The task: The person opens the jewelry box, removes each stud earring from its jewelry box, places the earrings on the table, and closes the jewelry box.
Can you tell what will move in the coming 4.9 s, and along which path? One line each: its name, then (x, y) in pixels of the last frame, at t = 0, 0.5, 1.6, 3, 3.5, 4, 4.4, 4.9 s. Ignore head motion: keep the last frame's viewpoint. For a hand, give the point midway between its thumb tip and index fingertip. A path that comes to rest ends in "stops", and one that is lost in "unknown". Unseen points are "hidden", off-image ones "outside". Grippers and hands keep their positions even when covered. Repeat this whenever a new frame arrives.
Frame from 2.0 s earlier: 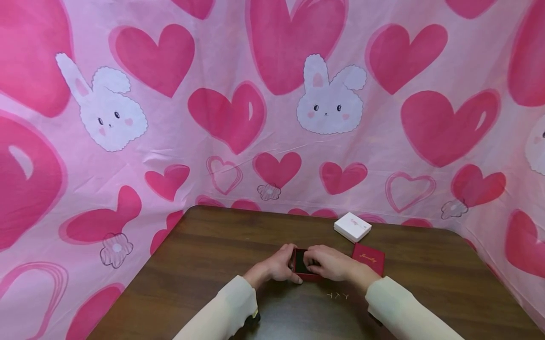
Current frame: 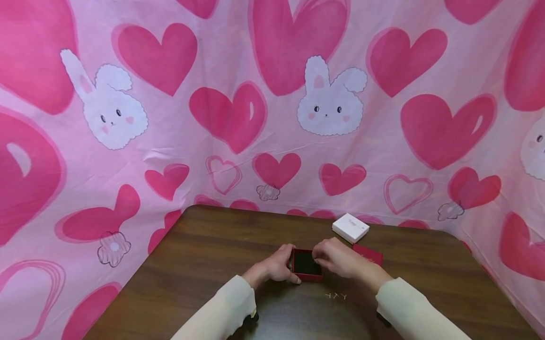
small silver stud earring: (316, 261) (322, 262) (324, 274) (329, 307) stops
right hand: (316, 265) (322, 266) (324, 276) (330, 311) (327, 300) (326, 284) (337, 275) (346, 264)

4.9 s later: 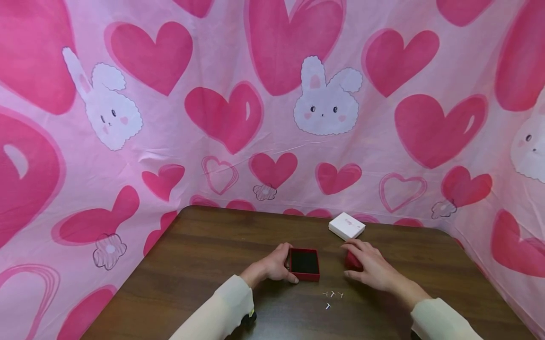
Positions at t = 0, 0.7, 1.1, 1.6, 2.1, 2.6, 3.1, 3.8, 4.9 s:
red jewelry box lid: (360, 259) (359, 259) (355, 257) (346, 255) (336, 255) (329, 258) (321, 260) (315, 260) (305, 260)
right hand: (344, 263) (353, 262) (350, 260) (342, 257) (332, 260) (325, 261) (316, 263) (309, 265) (298, 265)

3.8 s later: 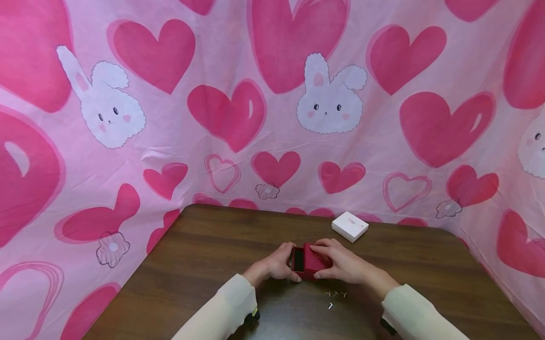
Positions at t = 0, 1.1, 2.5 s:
red jewelry box lid: (318, 260) (307, 259) (310, 262)
right hand: (312, 265) (300, 264) (309, 267)

